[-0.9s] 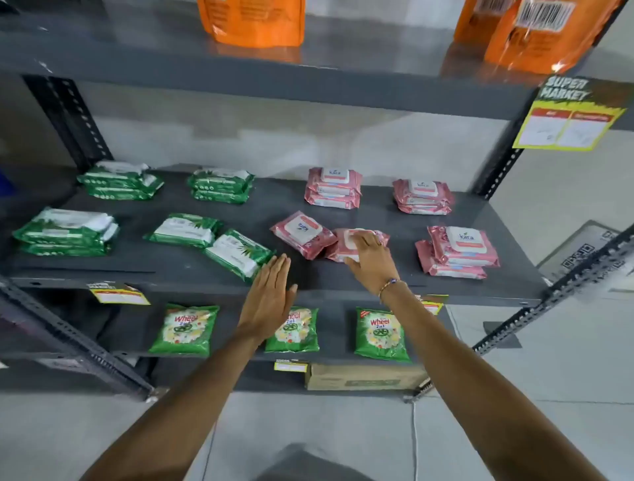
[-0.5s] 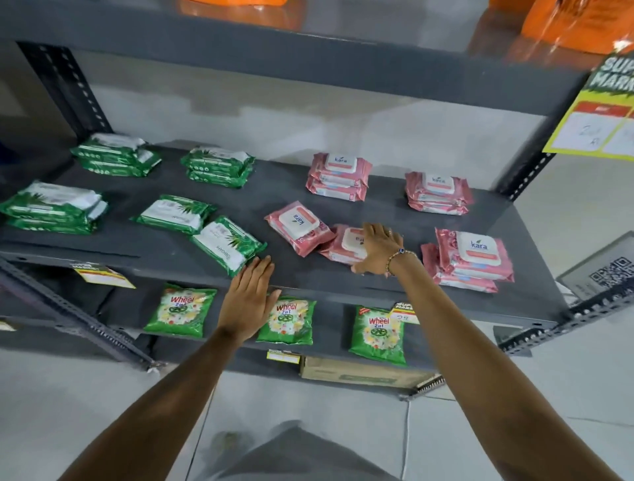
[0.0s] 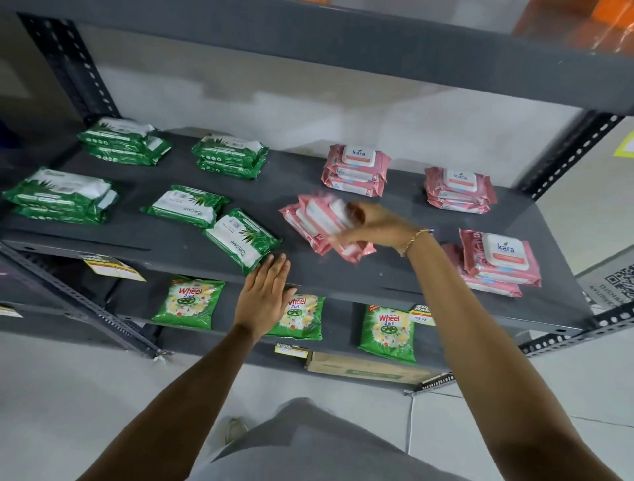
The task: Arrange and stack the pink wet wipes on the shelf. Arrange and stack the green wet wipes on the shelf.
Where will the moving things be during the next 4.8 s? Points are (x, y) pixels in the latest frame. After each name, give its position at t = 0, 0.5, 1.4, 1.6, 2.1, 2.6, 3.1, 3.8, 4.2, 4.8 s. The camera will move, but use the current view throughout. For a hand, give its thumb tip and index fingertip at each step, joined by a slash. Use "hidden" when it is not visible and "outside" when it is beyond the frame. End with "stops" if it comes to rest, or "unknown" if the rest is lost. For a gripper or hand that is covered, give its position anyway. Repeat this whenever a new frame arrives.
pink wet wipes pack: (335, 226) (318, 208) (337, 219) (337, 218) (350, 229) (352, 228) (345, 228) stops
pink wet wipes pack: (306, 228) (306, 228) (346, 241) (345, 242) (347, 256) (349, 256) (336, 255) stops
green wet wipes pack: (243, 239) (243, 239) (243, 239) (243, 239) (243, 239) (243, 239) (243, 239) (231, 232) (158, 242) (167, 201)
left hand: (293, 284)/(281, 270) (294, 285)/(291, 266) (329, 220)/(290, 218) (319, 221)/(310, 239) (330, 216)/(336, 230) (333, 215)/(341, 232) (280, 205)/(280, 195) (130, 260)/(131, 240) (131, 258)/(133, 246) (131, 259)/(134, 241)
right hand: (331, 243)/(336, 226) (301, 211)/(330, 197) (354, 205)/(382, 218) (348, 204)/(354, 222) (367, 226)/(374, 247) (370, 225)/(375, 248) (373, 205)/(369, 210) (221, 255)/(249, 220) (140, 251)/(164, 230) (138, 200)/(180, 184)

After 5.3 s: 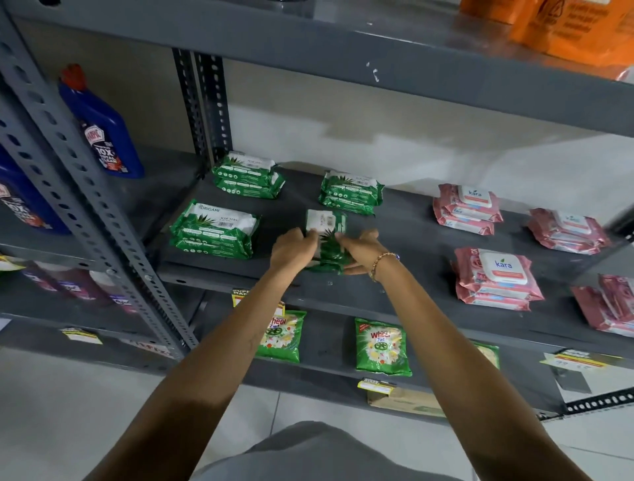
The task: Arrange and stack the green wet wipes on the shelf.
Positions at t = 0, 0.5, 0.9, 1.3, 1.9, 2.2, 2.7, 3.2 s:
green wet wipes pack: (326, 235) (325, 240) (341, 242) (341, 245) stops
green wet wipes pack: (326, 261) (334, 260) (336, 265) (337, 268) (339, 269) (341, 269) (336, 271) (336, 271)
left hand: (314, 229)/(307, 245) (315, 247)/(282, 258) (323, 228)/(308, 237) (326, 234)/(306, 239) (325, 235)/(313, 245) (325, 230)/(301, 220) (372, 234)/(354, 214) (372, 236)/(353, 215)
right hand: (331, 232)/(355, 234) (344, 218)/(356, 229) (348, 246)/(359, 260) (352, 244)/(362, 262) (355, 242)/(366, 258) (364, 239)/(368, 267) (495, 260)/(491, 251) (485, 264)/(491, 251)

